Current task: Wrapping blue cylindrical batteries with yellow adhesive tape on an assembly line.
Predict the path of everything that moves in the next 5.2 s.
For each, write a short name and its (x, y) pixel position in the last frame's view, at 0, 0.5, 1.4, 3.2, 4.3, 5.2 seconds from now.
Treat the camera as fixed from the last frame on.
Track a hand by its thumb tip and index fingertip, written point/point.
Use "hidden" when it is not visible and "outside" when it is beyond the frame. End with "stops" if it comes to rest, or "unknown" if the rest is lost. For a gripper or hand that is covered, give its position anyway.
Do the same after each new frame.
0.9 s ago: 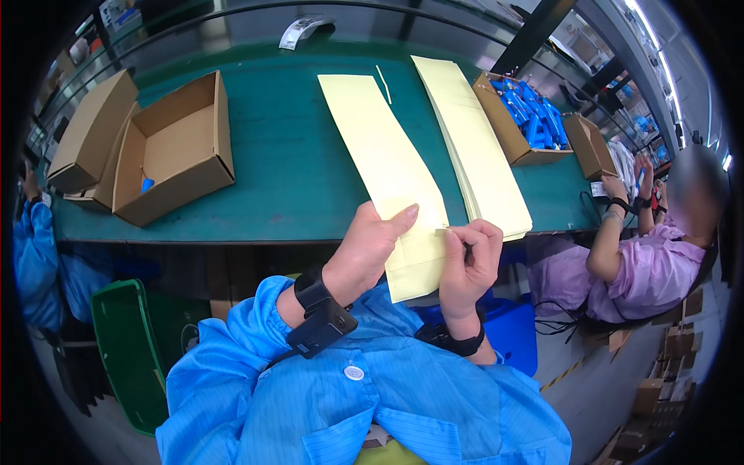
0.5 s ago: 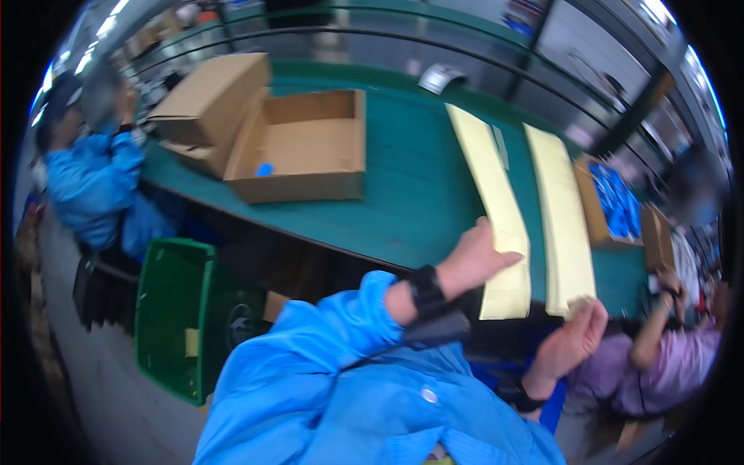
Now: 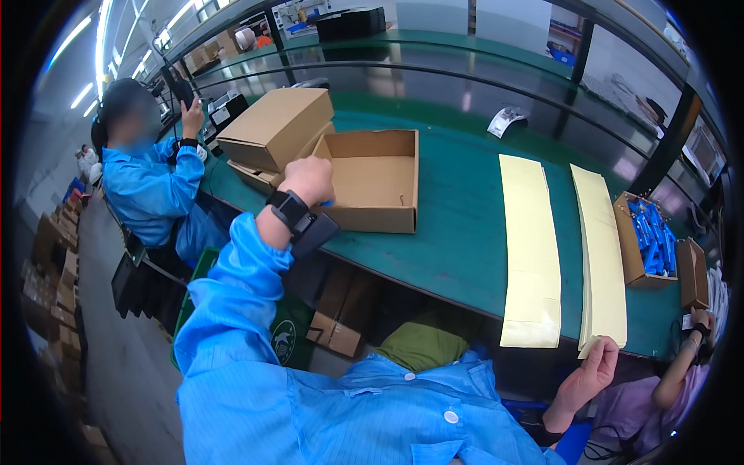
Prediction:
long yellow adhesive tape sheet: (530, 248) (530, 248) (530, 248) (530, 248) (502, 270) (515, 265)
blue cylindrical battery with wire: (328, 202) (360, 166) (508, 307) (667, 226) hidden hidden
small yellow tape piece: (589, 345) (593, 349) (521, 313) hidden hidden hidden
left hand: (323, 181)/(321, 177) (362, 171)/(361, 169) (506, 305)/(520, 302) (446, 273)/(454, 281) (505, 319)/(517, 311) (524, 301)/(532, 296)
right hand: (602, 344)/(597, 344) (598, 348)/(597, 347) (534, 305)/(530, 302) (666, 229)/(672, 224) (526, 327)/(544, 312) (541, 333)/(547, 331)

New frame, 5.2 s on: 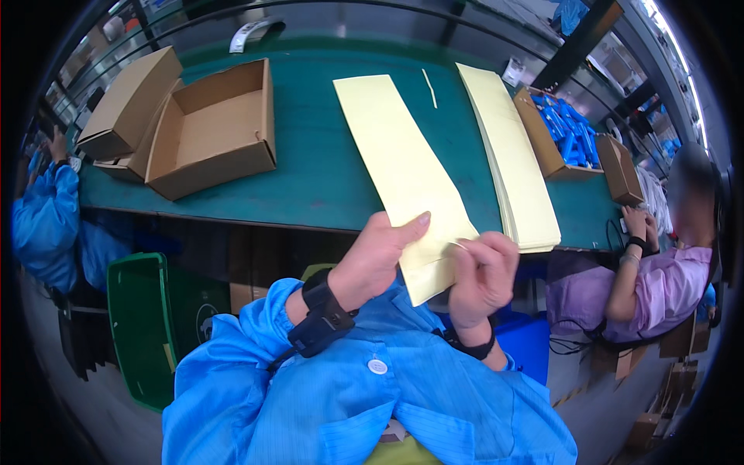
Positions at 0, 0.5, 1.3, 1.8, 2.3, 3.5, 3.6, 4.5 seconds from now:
long yellow adhesive tape sheet: (402, 174) (368, 185) stops
blue cylindrical battery with wire: hidden hidden hidden hidden (304, 161) (393, 212) (393, 214) (415, 239)
small yellow tape piece: hidden (491, 240) (352, 236) (379, 205) (426, 192) (407, 216) (407, 216) (420, 235)
left hand: (429, 215)/(438, 207) (316, 208)/(326, 225) (253, 171)/(249, 167) (247, 172)/(245, 167) (301, 166)/(326, 155) (386, 209)/(413, 201) (384, 207)/(412, 201) (416, 241)/(433, 246)
right hand: (460, 247)/(466, 244) (504, 230)/(499, 234) (353, 229)/(355, 225) (376, 196)/(380, 197) (432, 182)/(429, 181) (415, 207)/(414, 206) (415, 207)/(414, 206) (422, 227)/(392, 216)

